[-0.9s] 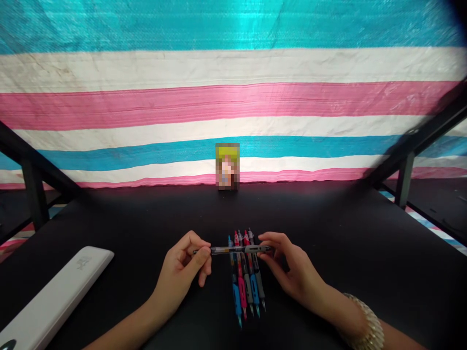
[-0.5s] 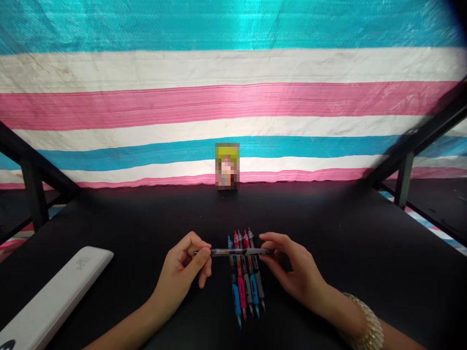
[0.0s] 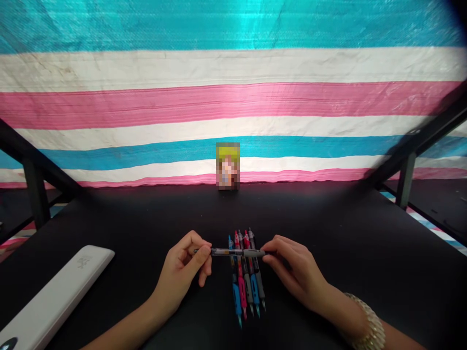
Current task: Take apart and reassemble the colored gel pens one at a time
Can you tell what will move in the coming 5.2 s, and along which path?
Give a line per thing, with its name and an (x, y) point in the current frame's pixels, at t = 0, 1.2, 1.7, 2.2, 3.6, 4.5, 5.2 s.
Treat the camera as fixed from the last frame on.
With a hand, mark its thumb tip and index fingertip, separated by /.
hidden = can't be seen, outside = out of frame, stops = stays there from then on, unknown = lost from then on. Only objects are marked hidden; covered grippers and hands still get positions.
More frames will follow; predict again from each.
grey gel pen: (231, 252) (199, 258) (204, 275) (203, 275) (164, 273) (169, 258) (169, 258)
left hand: (209, 242)/(207, 253) (200, 230)/(197, 213) (207, 237)/(201, 224) (207, 237)/(201, 224) (182, 244)/(180, 228) (230, 276)/(236, 276) (228, 275)/(233, 269)
right hand: (265, 255)/(264, 258) (263, 272)/(252, 267) (263, 273)/(253, 271) (262, 271)/(252, 271) (261, 275)/(251, 270) (269, 264)/(257, 265) (256, 276)/(253, 280)

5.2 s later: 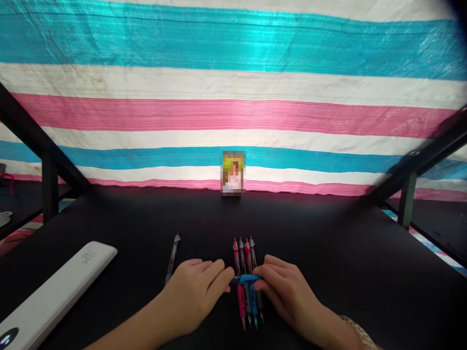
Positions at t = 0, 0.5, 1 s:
left hand: (228, 282)/(233, 276) (226, 289)/(229, 298) (226, 281)/(227, 281)

